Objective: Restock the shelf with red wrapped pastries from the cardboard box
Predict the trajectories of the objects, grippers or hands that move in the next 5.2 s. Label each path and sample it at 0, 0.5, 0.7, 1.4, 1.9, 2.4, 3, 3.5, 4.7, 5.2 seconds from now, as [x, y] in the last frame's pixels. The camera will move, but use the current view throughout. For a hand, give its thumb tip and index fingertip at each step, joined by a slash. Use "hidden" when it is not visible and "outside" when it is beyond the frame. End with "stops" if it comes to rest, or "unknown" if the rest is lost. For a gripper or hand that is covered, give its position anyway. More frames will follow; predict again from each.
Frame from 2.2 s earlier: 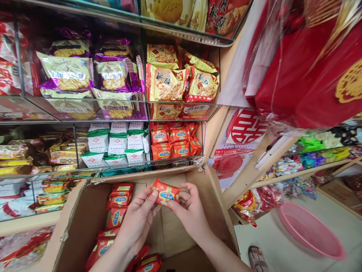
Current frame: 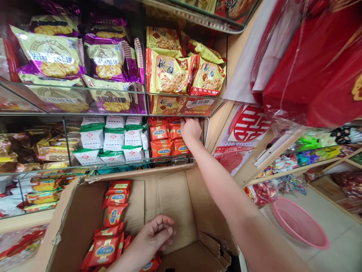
left hand: [176, 226]/[174, 226] [172, 228]/[172, 227] [172, 228]/[172, 227] [171, 228]/[170, 228] [171, 230]/[169, 230] [171, 229]/[170, 230] [172, 231]/[170, 231] [172, 231]/[170, 232] stops
right hand: [183, 118]/[184, 121] [169, 121]/[176, 123] [165, 122]/[174, 122] [178, 118]/[178, 120] [180, 121]/[177, 124] unknown

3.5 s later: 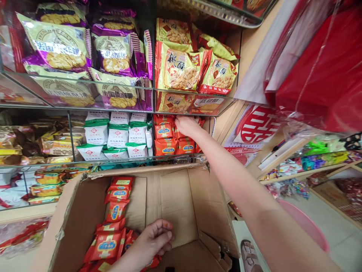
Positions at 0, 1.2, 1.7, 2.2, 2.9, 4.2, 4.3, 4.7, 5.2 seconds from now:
left hand: [174, 232]/[172, 232] [175, 233]/[172, 234] [176, 235]/[172, 235] [175, 236]/[172, 236] [185, 150]/[181, 133] [181, 147]/[179, 134] stops
right hand: [177, 120]/[175, 122] [176, 120]/[177, 119] [182, 115]/[183, 113] [185, 117]/[184, 114] [191, 118]/[188, 117] [173, 113]/[171, 114] [173, 111]/[170, 115] [176, 126]/[176, 118] [185, 120]/[183, 118]

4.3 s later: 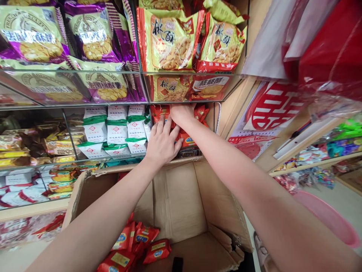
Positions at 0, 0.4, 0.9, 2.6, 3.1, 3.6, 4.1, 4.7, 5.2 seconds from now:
left hand: [182, 139]/[179, 125] [182, 139]/[179, 123] [182, 139]/[180, 123] [178, 141]/[174, 130] [178, 140]/[177, 128] [178, 141]/[177, 129] [177, 141]/[175, 124] [172, 145]/[171, 129] [172, 147]/[171, 130]
right hand: [171, 100]/[169, 105] [175, 116]/[175, 107] [185, 108]/[182, 107] [153, 114]/[153, 113] unknown

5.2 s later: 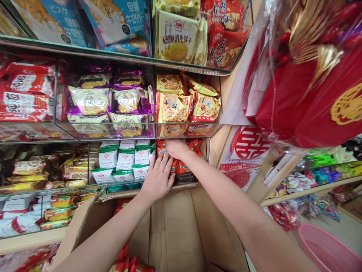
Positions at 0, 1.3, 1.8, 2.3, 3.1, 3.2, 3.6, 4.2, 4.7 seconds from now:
left hand: [174, 174]/[173, 158] [170, 171]/[174, 158] [167, 171]/[174, 159] [174, 186]/[173, 170] [174, 179]/[171, 164] [174, 178]/[170, 161] [175, 169]/[169, 152] [177, 164]/[174, 149] [176, 164]/[173, 150]
right hand: [168, 143]/[165, 141] [188, 149]/[182, 142] [191, 156]/[188, 144] [168, 155]/[167, 146] [169, 148]/[168, 144] [169, 147]/[166, 144] [172, 147]/[166, 140] [187, 151]/[184, 140] [185, 155]/[185, 145]

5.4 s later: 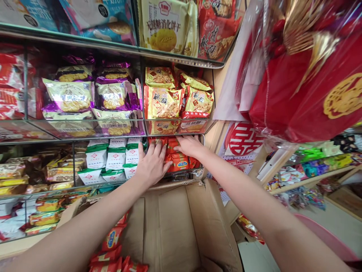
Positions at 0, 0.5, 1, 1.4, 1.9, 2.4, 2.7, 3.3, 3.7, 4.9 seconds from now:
red wrapped pastry: hidden hidden hidden hidden hidden hidden hidden hidden [151, 245] [157, 238]
left hand: [171, 161]/[167, 145] [168, 159]/[166, 145] [160, 164]/[161, 148] [162, 159]/[160, 145] [163, 158]/[160, 143] [166, 156]/[165, 142] [162, 161]/[165, 148] [145, 240]/[158, 232] [152, 239]/[158, 226] [156, 241]/[155, 223]
right hand: [175, 148]/[176, 138] [176, 150]/[178, 136] [170, 152]/[172, 150] [170, 146]/[171, 147] [168, 147]/[169, 148] [170, 148]/[169, 148] [171, 181]/[166, 181] outside/[136, 270] [148, 249]/[152, 244] [154, 243]/[154, 227]

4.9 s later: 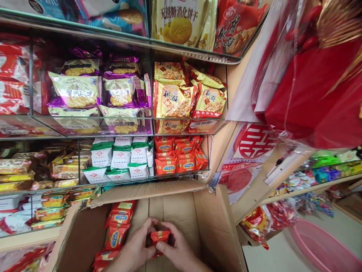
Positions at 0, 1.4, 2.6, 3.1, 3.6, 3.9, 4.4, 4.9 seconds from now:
red wrapped pastry: [160, 238] [176, 154] [176, 156] [187, 163] stops
red wrapped pastry: hidden hidden hidden hidden hidden [165, 234] [167, 223] [163, 224]
left hand: [160, 243]/[159, 224] [150, 248]/[156, 235] [149, 251]/[156, 236] [148, 246]/[157, 235] [155, 235]/[158, 229] [161, 240]/[162, 237] [161, 226]/[162, 224] [154, 214]/[160, 230]
right hand: [157, 245]/[158, 228] [171, 149]/[172, 150] [171, 151]/[174, 152] outside outside [170, 223]/[166, 226] [171, 225]/[170, 221] [178, 230]/[171, 219]

